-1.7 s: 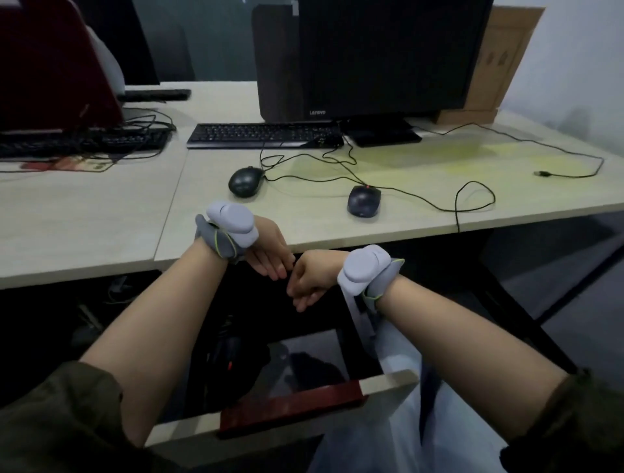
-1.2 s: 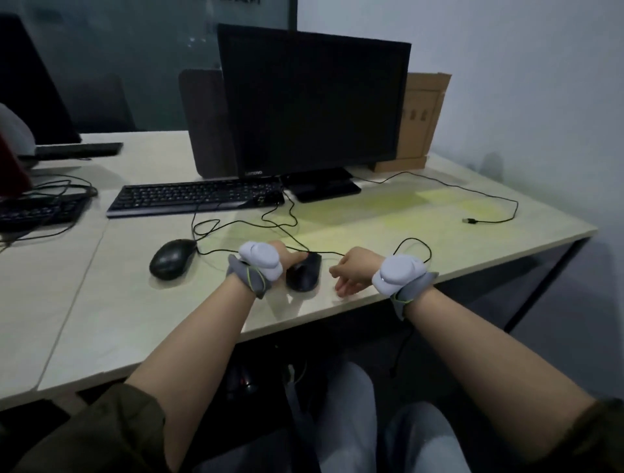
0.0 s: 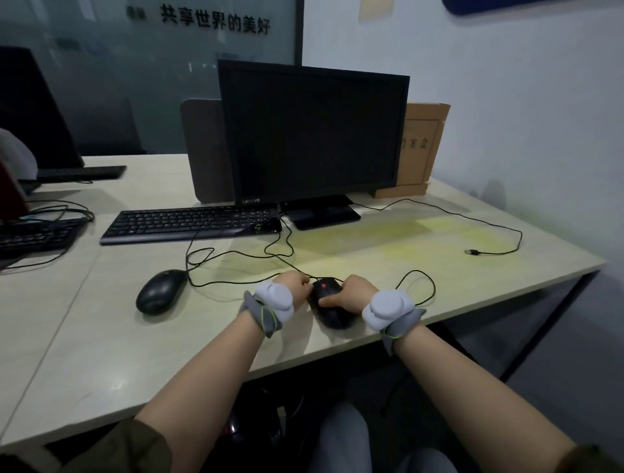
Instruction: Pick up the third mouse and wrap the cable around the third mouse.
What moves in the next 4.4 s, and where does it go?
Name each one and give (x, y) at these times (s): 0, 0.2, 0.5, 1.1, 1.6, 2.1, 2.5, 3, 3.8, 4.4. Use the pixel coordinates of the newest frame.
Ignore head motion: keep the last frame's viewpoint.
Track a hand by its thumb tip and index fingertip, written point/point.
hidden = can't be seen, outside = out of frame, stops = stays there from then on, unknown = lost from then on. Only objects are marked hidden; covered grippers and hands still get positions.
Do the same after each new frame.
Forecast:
black wired mouse with red wheel: (331, 302) (336, 306) (373, 232) (416, 183) (362, 138) (386, 194) (438, 226) (383, 179) (449, 190) (393, 200)
left hand: (309, 284)/(305, 295) (324, 269)/(324, 280) (326, 210)/(335, 225) (398, 199)/(405, 201) (352, 154)/(361, 153) (375, 199)/(361, 180) (405, 217)/(420, 200) (374, 180)/(366, 163) (408, 185)/(421, 172) (384, 194)/(377, 184)
right hand: (318, 301)/(344, 302) (324, 300)/(331, 307) (383, 222)/(365, 224) (413, 174)/(415, 169) (381, 258)/(372, 266) (442, 192)/(430, 193) (453, 186)/(451, 188) (391, 264)/(380, 269) (432, 214)/(425, 216) (412, 206)/(404, 215)

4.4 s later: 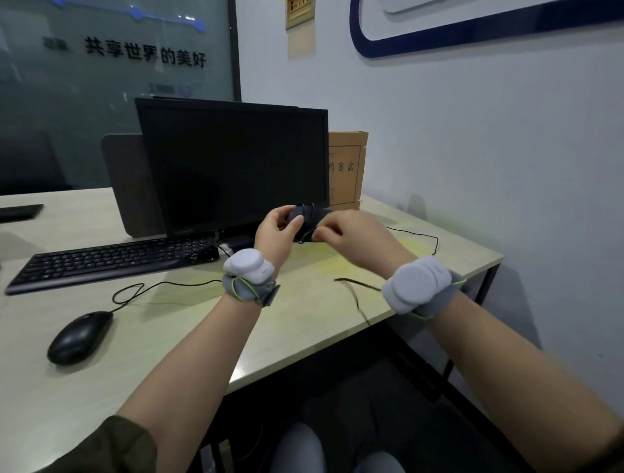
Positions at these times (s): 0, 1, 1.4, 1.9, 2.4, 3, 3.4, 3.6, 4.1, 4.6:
black wired mouse with red wheel: (309, 221) (311, 208) (327, 244) (370, 219) (322, 208) (366, 219) (318, 208) (343, 227) (373, 229) (325, 218)
left hand: (299, 216)/(294, 208) (289, 201)/(289, 195) (316, 228)/(317, 217) (331, 209)/(350, 207) (308, 201)/(301, 195) (324, 208)/(344, 206) (298, 200)/(299, 193) (323, 212)/(330, 204) (333, 215)/(355, 213) (309, 206)/(306, 197)
right hand: (316, 226)/(313, 234) (320, 270)/(315, 277) (325, 227)/(321, 224) (361, 217)/(355, 212) (342, 208)/(338, 202) (368, 212)/(365, 211) (342, 220)/(335, 225) (354, 199)/(348, 216) (367, 204)/(371, 207) (340, 229)/(335, 228)

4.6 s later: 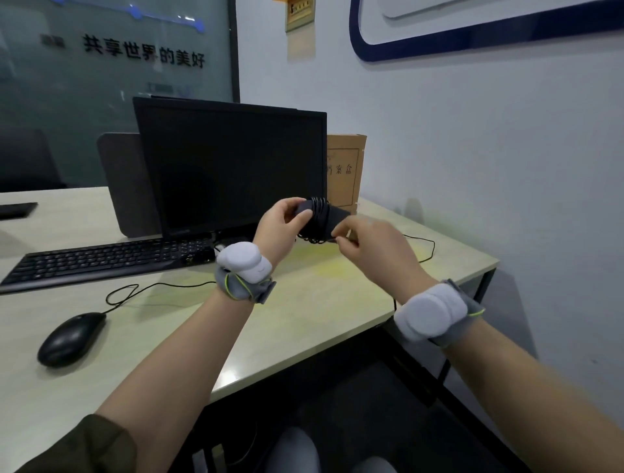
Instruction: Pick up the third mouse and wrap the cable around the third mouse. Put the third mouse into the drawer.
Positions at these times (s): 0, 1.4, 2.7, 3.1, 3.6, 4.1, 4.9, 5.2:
black wired mouse with red wheel: (323, 220) (353, 254) (328, 234) (353, 270) (304, 332) outside outside outside
left hand: (307, 209)/(304, 200) (335, 235)/(342, 224) (319, 219)/(317, 213) (330, 245)/(339, 244) (283, 285)/(301, 283) (139, 467)/(145, 466) outside outside
right hand: (338, 232)/(333, 231) (353, 207)/(364, 207) (340, 242)/(331, 242) (347, 243)/(348, 238) (307, 284)/(294, 288) outside outside outside

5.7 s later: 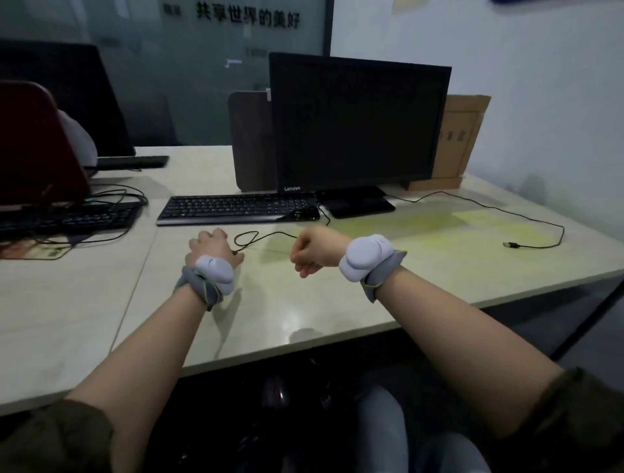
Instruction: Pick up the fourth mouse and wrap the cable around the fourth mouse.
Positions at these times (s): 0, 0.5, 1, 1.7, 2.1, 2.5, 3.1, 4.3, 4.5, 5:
all-black wired mouse: (264, 240) (316, 209) (439, 149) (458, 133) (423, 112) (438, 136) (533, 162) (527, 175) (511, 134) (442, 177)
left hand: (241, 255)/(222, 241) (326, 222)/(305, 184) (455, 140)/(408, 127) (455, 143)/(455, 148) (431, 126)/(416, 118) (429, 150)/(415, 136) (502, 151)/(495, 144) (480, 150)/(509, 159) (459, 142)/(478, 145) (439, 173)/(425, 163)
right hand: (295, 256)/(296, 262) (346, 181)/(334, 174) (436, 181)/(426, 179) (449, 181)/(435, 189) (457, 196)/(453, 221) (497, 188)/(498, 190) (512, 162)/(513, 170) (512, 158)/(515, 159) (484, 175)/(474, 178) (463, 189)/(452, 196)

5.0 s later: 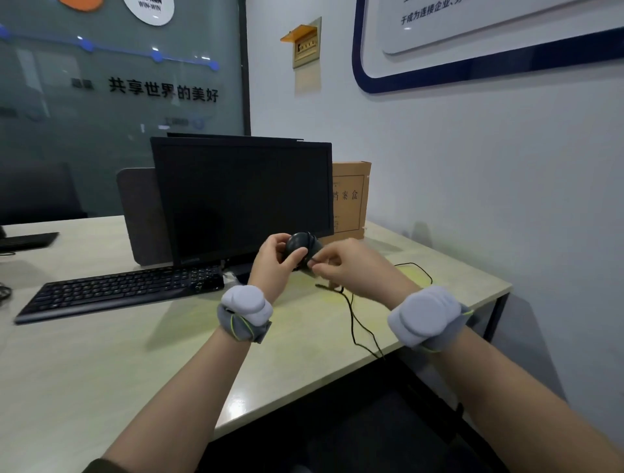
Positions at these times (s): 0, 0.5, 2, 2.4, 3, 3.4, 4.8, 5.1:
all-black wired mouse: (303, 250) (342, 288) (299, 241) (341, 274) (296, 224) (329, 271) (348, 261) (303, 218)
left hand: (302, 245)/(292, 236) (321, 258)/(332, 255) (283, 236)/(275, 231) (307, 253)/(324, 255) (277, 228)/(281, 228) (309, 257)/(311, 245) (308, 250)/(329, 254) (286, 228)/(289, 228)
right hand: (311, 264)/(307, 269) (357, 245)/(342, 241) (325, 258)/(317, 266) (334, 236)/(345, 234) (321, 286)/(312, 296) (328, 248)/(333, 246) (348, 242)/(342, 245) (323, 276)/(317, 286)

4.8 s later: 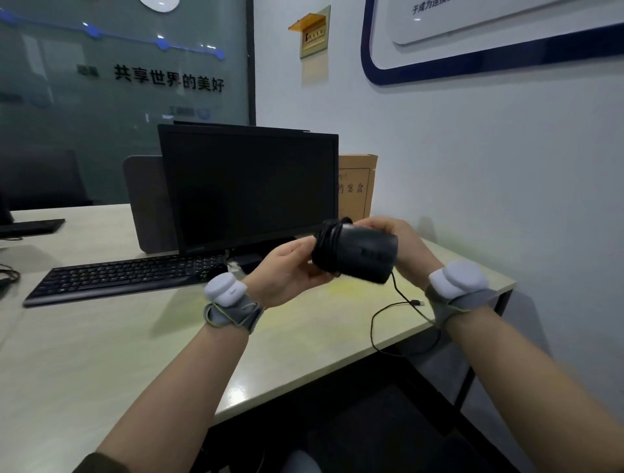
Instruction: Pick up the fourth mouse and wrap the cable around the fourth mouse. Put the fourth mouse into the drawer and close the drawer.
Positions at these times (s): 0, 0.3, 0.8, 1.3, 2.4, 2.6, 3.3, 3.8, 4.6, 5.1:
all-black wired mouse: (355, 252) (310, 208) (339, 258) (357, 237) (355, 268) (370, 266) (307, 238) (337, 264) (193, 458) outside
left hand: (316, 239)/(336, 244) (293, 218)/(296, 217) (312, 243)/(322, 236) (322, 236)/(339, 237) (331, 251)/(344, 237) (330, 242)/(351, 244) (289, 229)/(294, 224) (298, 246)/(319, 252) (176, 410)/(189, 414) outside
right hand: (355, 232)/(350, 235) (329, 266)/(323, 276) (342, 223)/(344, 226) (349, 228)/(346, 236) (346, 216)/(350, 215) (356, 213)/(355, 218) (339, 235)/(325, 237) (344, 235)/(340, 234) (195, 444)/(215, 459) outside

